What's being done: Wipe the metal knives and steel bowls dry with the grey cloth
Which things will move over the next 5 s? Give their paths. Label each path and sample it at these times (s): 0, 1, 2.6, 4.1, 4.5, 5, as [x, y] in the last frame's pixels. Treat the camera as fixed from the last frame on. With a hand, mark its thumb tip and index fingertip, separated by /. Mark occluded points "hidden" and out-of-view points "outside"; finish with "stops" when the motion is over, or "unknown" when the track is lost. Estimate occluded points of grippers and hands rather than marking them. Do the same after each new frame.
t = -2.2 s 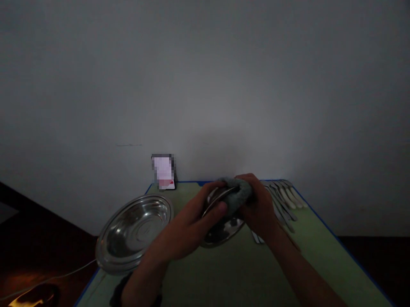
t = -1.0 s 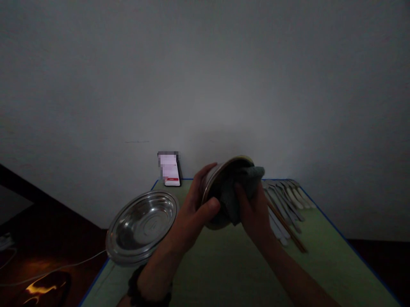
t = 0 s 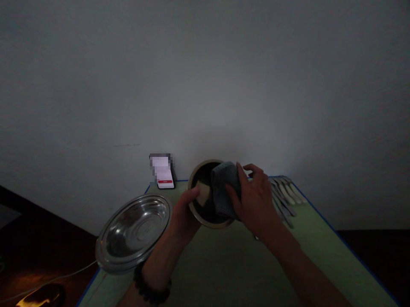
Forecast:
small steel bowl: [213, 194] [210, 194] [224, 176] [212, 177] [211, 174] [224, 180]
grey cloth: [225, 188] [216, 209] [222, 177] [271, 137] [220, 188] [231, 181]
left hand: [199, 186]/[212, 183] [190, 181]/[203, 184] [203, 163]/[214, 169] [196, 161]/[205, 160] [194, 162]/[206, 160] [211, 178]/[206, 161]
right hand: [228, 184]/[235, 163] [206, 220]/[194, 202] [212, 204]/[201, 184] [265, 170]/[253, 153] [231, 188]/[224, 177] [230, 178]/[241, 161]

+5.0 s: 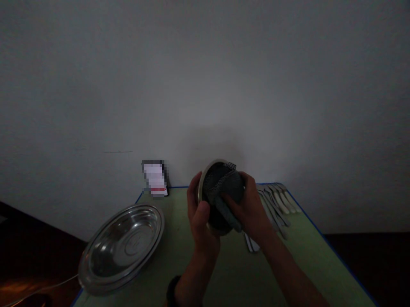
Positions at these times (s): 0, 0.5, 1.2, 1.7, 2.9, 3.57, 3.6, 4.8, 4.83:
small steel bowl: [218, 196] [235, 208] [222, 210] [217, 193] [213, 209] [215, 198] [215, 200] [215, 211] [214, 206]
grey cloth: [225, 194] [243, 193] [237, 197] [226, 192] [236, 204] [230, 197] stops
left hand: [203, 198]/[199, 176] [219, 191]/[225, 178] [218, 194]/[219, 180] [206, 191]/[201, 168] [206, 197]/[206, 171] [210, 192]/[205, 170] [212, 194]/[208, 172] [205, 185]/[211, 175] [201, 182]/[206, 170]
right hand: [224, 191]/[236, 173] [241, 181]/[246, 172] [239, 186]/[239, 183] [229, 189]/[232, 184] [231, 191]/[229, 190] [229, 190]/[232, 185] [231, 189]/[233, 186] [231, 188]/[236, 183] [231, 187]/[236, 183]

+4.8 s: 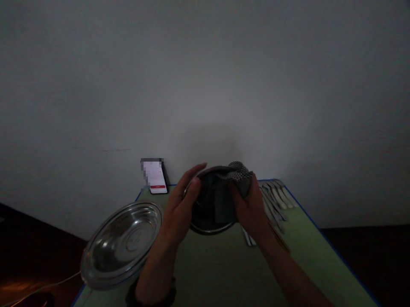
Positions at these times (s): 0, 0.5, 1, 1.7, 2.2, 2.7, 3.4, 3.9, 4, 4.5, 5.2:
small steel bowl: [213, 201] [221, 217] [207, 186] [205, 184] [215, 203] [226, 204] [226, 198] [208, 188] [206, 188] [212, 219] [212, 225]
grey cloth: [229, 191] [234, 197] [228, 186] [221, 185] [227, 191] [232, 187] [218, 197] [228, 186] [227, 188] [238, 201] [237, 198]
left hand: [200, 178]/[205, 167] [214, 193]/[221, 179] [197, 183]/[196, 164] [200, 182]/[196, 160] [209, 183]/[214, 170] [214, 199]/[220, 177] [209, 180]/[219, 170] [190, 171]/[206, 168] [187, 169]/[208, 172] [215, 196]/[215, 203] [205, 204]/[204, 208]
right hand: [230, 183]/[234, 179] [231, 188]/[234, 180] [232, 183]/[233, 183] [227, 183]/[228, 183] [228, 184]/[229, 179] [239, 180]/[240, 157] [217, 204]/[210, 191] [226, 232]/[219, 196] [229, 227]/[219, 201] [243, 187]/[245, 195] [243, 178]/[245, 186]

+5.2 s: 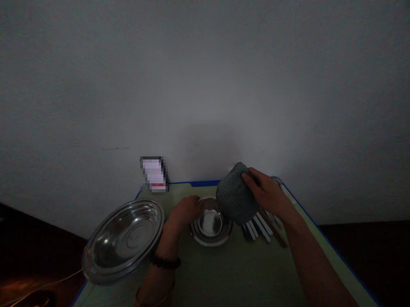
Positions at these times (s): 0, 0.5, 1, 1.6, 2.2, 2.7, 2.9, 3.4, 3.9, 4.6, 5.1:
small steel bowl: [211, 222] [210, 223] [210, 223] [210, 223] [210, 223] [210, 223] [209, 227] [217, 217] [206, 184] [184, 176] [185, 176]
grey cloth: [236, 194] [246, 220] [223, 195] [226, 197] [222, 200] [213, 214] [208, 216] [218, 200] [223, 183] [219, 174] [216, 176]
left hand: [205, 201]/[203, 206] [228, 202]/[226, 183] [204, 181]/[201, 175] [206, 183]/[209, 189] [209, 226]/[214, 217] [200, 207]/[200, 200] [198, 216]/[200, 211] [209, 202]/[205, 201] [198, 181]/[191, 173] [197, 186]/[199, 176] [196, 188]/[202, 182]
right hand: [242, 175]/[243, 183] [235, 205]/[235, 191] [250, 193]/[242, 174] [246, 175]/[240, 172] [245, 194]/[239, 196] [218, 210]/[220, 198] [213, 220]/[215, 201] [218, 194]/[219, 188] [223, 176]/[220, 174] [213, 175]/[216, 170] [213, 178]/[214, 173]

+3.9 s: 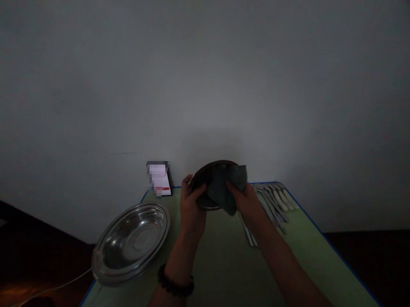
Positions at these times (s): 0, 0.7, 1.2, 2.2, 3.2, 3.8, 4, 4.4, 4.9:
small steel bowl: [215, 185] [195, 177] [194, 178] [189, 162] [198, 175] [199, 188] [195, 174] [199, 181] [200, 184]
grey cloth: [227, 186] [223, 178] [220, 180] [210, 182] [218, 180] [211, 191] [215, 180] [217, 189] [212, 185]
left hand: [203, 184]/[197, 176] [203, 189]/[204, 179] [202, 191]/[207, 185] [199, 187]/[184, 167] [198, 196]/[199, 194] [196, 199]/[201, 193] [194, 189]/[197, 189] [194, 190]/[198, 207] [196, 198]/[199, 185]
right hand: [227, 180]/[224, 178] [217, 178]/[220, 173] [217, 182]/[218, 177] [207, 176]/[206, 181] [215, 179]/[221, 173] [213, 187]/[215, 182] [213, 177]/[218, 179] [217, 187]/[217, 184] [213, 183]/[215, 181]

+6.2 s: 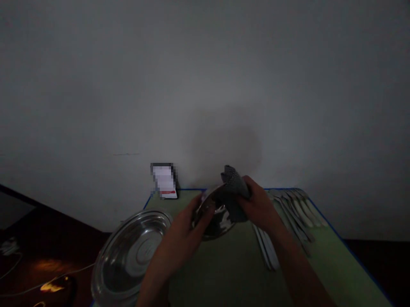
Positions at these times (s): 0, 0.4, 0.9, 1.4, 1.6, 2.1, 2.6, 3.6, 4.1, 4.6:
small steel bowl: [218, 212] [218, 208] [222, 241] [230, 236] [235, 234] [235, 225] [247, 241] [230, 227] [246, 234] [219, 213]
grey cloth: [234, 192] [235, 185] [243, 211] [282, 208] [250, 213] [239, 214] [230, 239] [223, 264] [244, 222] [270, 212]
left hand: [214, 208]/[212, 196] [208, 204]/[207, 187] [184, 236]/[220, 207] unknown
right hand: [233, 193]/[230, 187] [234, 187]/[237, 178] [244, 214]/[250, 205] [270, 211]/[294, 196] [255, 217]/[262, 190] [243, 215]/[235, 198] [233, 246]/[223, 225] [227, 269]/[203, 246] [248, 219]/[232, 205] [300, 194]/[256, 189]

